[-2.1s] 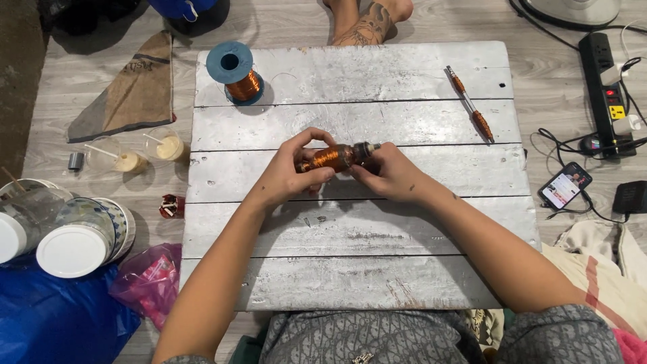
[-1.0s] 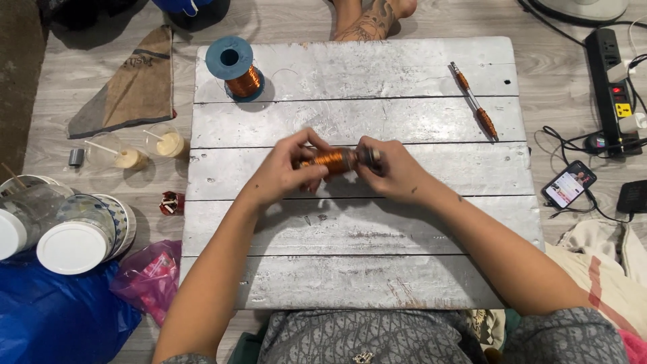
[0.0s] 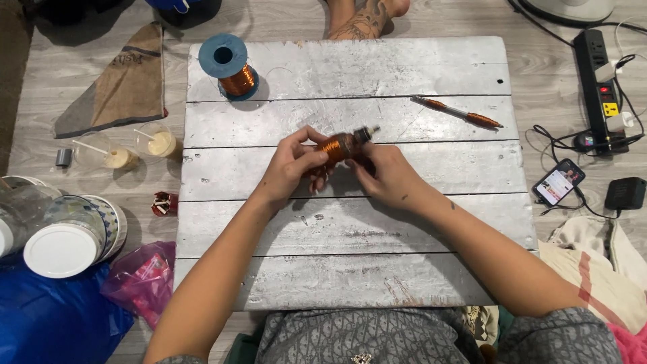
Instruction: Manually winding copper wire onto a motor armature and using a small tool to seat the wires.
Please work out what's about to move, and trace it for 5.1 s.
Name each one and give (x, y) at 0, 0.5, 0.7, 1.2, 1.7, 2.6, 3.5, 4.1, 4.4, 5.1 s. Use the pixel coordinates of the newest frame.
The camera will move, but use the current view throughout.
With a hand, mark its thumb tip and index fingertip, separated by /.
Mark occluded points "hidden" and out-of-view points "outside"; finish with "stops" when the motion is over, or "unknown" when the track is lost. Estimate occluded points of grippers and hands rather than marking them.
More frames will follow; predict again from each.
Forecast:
copper-wound motor armature: (336, 149) (349, 178) (337, 154) (339, 190) (338, 166) (320, 141) (240, 98) (194, 88) (197, 90) (201, 95)
pen wrapped with copper wire: (457, 112) (457, 112) (457, 112) (457, 112) (457, 112) (365, 146) (402, 118) (415, 121) (413, 116) (413, 111)
left hand: (327, 153)/(329, 143) (345, 185)/(338, 177) (337, 158)/(329, 152) (329, 191)/(332, 181) (339, 179)/(335, 162) (332, 150)/(329, 138) (238, 97)/(249, 114) (187, 87)/(201, 101) (190, 88)/(205, 102) (198, 91)/(208, 105)
right hand: (353, 166)/(355, 167) (360, 158)/(358, 155) (348, 177)/(346, 174) (357, 165)/(358, 163) (351, 178)/(353, 175) (357, 154)/(350, 145) (391, 119)/(385, 105) (397, 121)/(398, 115) (399, 115)/(402, 106) (398, 111)/(408, 108)

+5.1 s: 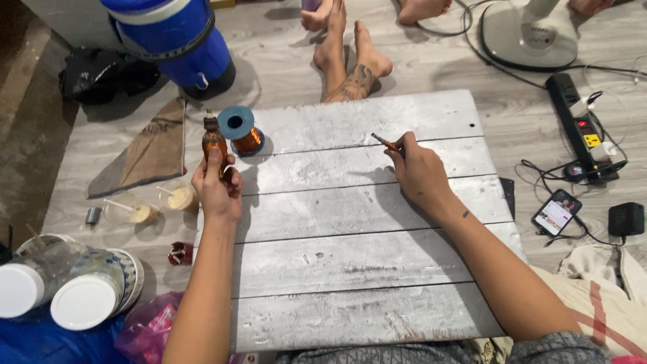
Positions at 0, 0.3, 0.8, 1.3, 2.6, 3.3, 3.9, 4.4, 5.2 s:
copper-wound motor armature: (214, 148) (215, 148) (206, 146) (205, 141) (162, 147) (166, 150) (167, 146) (197, 147) (139, 73)
pen wrapped with copper wire: (398, 152) (400, 147) (398, 157) (410, 146) (390, 173) (370, 183) (377, 175) (391, 152) (421, 98)
left hand: (212, 145)/(220, 156) (212, 145)/(221, 152) (200, 138)/(208, 148) (208, 139)/(207, 138) (160, 146)/(169, 148) (161, 146)/(169, 156) (159, 143)/(172, 153) (194, 145)/(202, 155) (141, 76)/(145, 78)
right hand: (388, 152)/(398, 149) (388, 147)/(398, 146) (377, 157)/(388, 153) (382, 144)/(396, 140) (370, 174)/(375, 178) (361, 187)/(354, 176) (376, 175)/(368, 159) (394, 156)/(389, 138) (412, 84)/(410, 95)

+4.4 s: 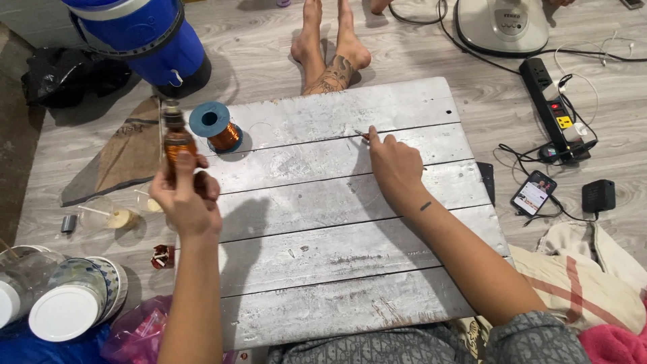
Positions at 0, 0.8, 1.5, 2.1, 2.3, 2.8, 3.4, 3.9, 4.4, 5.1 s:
copper-wound motor armature: (180, 150) (114, 77) (15, 155) (59, 154) (135, 152) (304, 175) (325, 204) (319, 191) (308, 191) (297, 169)
pen wrapped with copper wire: (376, 145) (402, 90) (459, 150) (432, 151) (421, 154) (428, 168) stops
left hand: (177, 147)/(186, 157) (115, 79)/(121, 81) outside/(16, 138) (51, 153)/(66, 150) (138, 156)/(144, 144) (317, 184)/(310, 162) (325, 222)/(322, 194) (323, 202)/(315, 184) (304, 200)/(304, 181) (298, 183)/(292, 166)
right hand: (380, 148)/(374, 131) (394, 76)/(392, 87) (450, 148)/(446, 162) (425, 149)/(436, 148) (420, 153)/(427, 154) (312, 200)/(303, 204) (337, 192)/(334, 194) (331, 193)/(329, 191) (321, 200)/(317, 203) (318, 211)/(317, 208)

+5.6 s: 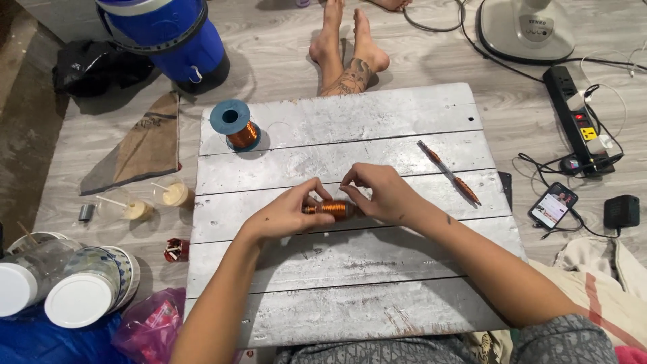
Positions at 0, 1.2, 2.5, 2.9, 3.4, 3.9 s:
copper-wound motor armature: (334, 209) (346, 218) (312, 169) (320, 174) (328, 210) (324, 189)
left hand: (332, 224)/(326, 203) (343, 226)/(340, 210) (311, 166)/(321, 166) (319, 175)/(325, 182) (324, 217)/(327, 202) (332, 206)/(329, 187)
right hand: (346, 188)/(346, 184) (355, 180)/(357, 178) (331, 185)/(334, 182) (337, 183)/(337, 179) stops

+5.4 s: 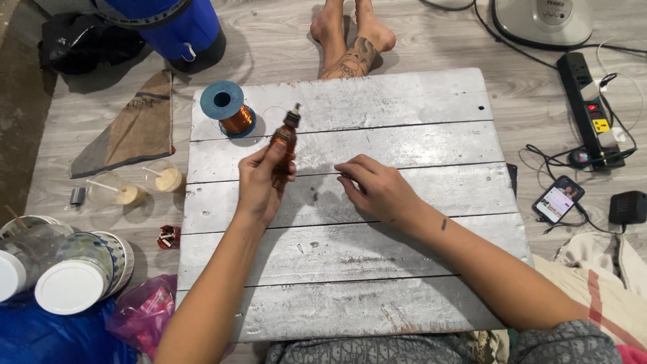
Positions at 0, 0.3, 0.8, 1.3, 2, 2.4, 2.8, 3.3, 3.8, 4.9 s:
copper-wound motor armature: (282, 149) (245, 133) (178, 125) (125, 130) (158, 126) (182, 128) (241, 138) (309, 166) (326, 199) (321, 198)
pen wrapped with copper wire: hidden (352, 173) (382, 166) (399, 153) (425, 142) (437, 136) (439, 141) (383, 168) stops
left hand: (281, 140)/(288, 146) (236, 126)/(249, 137) (156, 121)/(184, 122) (99, 130)/(128, 117) (126, 119)/(166, 114) (153, 120)/(193, 117) (233, 134)/(244, 145) (313, 169)/(314, 162) (321, 207)/(319, 189) (317, 201)/(318, 187)
right hand: (342, 175)/(338, 168) (345, 176)/(340, 168) (355, 169)/(350, 158) (368, 153)/(361, 144) (396, 125)/(396, 124) (407, 119)/(408, 117) (408, 126)/(404, 110) (324, 193)/(320, 204) (342, 190)/(337, 187) (343, 177)/(343, 176)

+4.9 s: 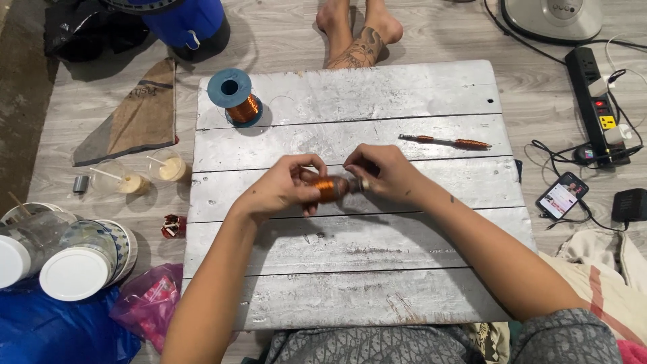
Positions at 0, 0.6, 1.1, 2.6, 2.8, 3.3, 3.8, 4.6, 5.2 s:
copper-wound motor armature: (328, 188) (323, 162) (331, 178) (331, 175) (331, 174) (313, 155) (251, 124) (125, 112) (168, 109)
pen wrapped with copper wire: (445, 142) (445, 142) (445, 142) (445, 142) (445, 142) (381, 156) (387, 148) (408, 128) (429, 135)
left hand: (323, 191)/(324, 177) (320, 163)/(324, 157) (330, 186)/(343, 165) (341, 202)/(342, 166) (333, 203)/(333, 167) (333, 175)/(322, 139) (253, 130)/(243, 106) (120, 116)/(131, 101) (164, 112)/(159, 102)
right hand: (350, 167)/(350, 167) (344, 179)/(338, 176) (351, 170)/(347, 169) (347, 165)/(345, 164) (350, 162)/(347, 159) (343, 173)/(340, 165) (362, 149)/(353, 133) (390, 127)/(384, 118) (413, 124)/(409, 112)

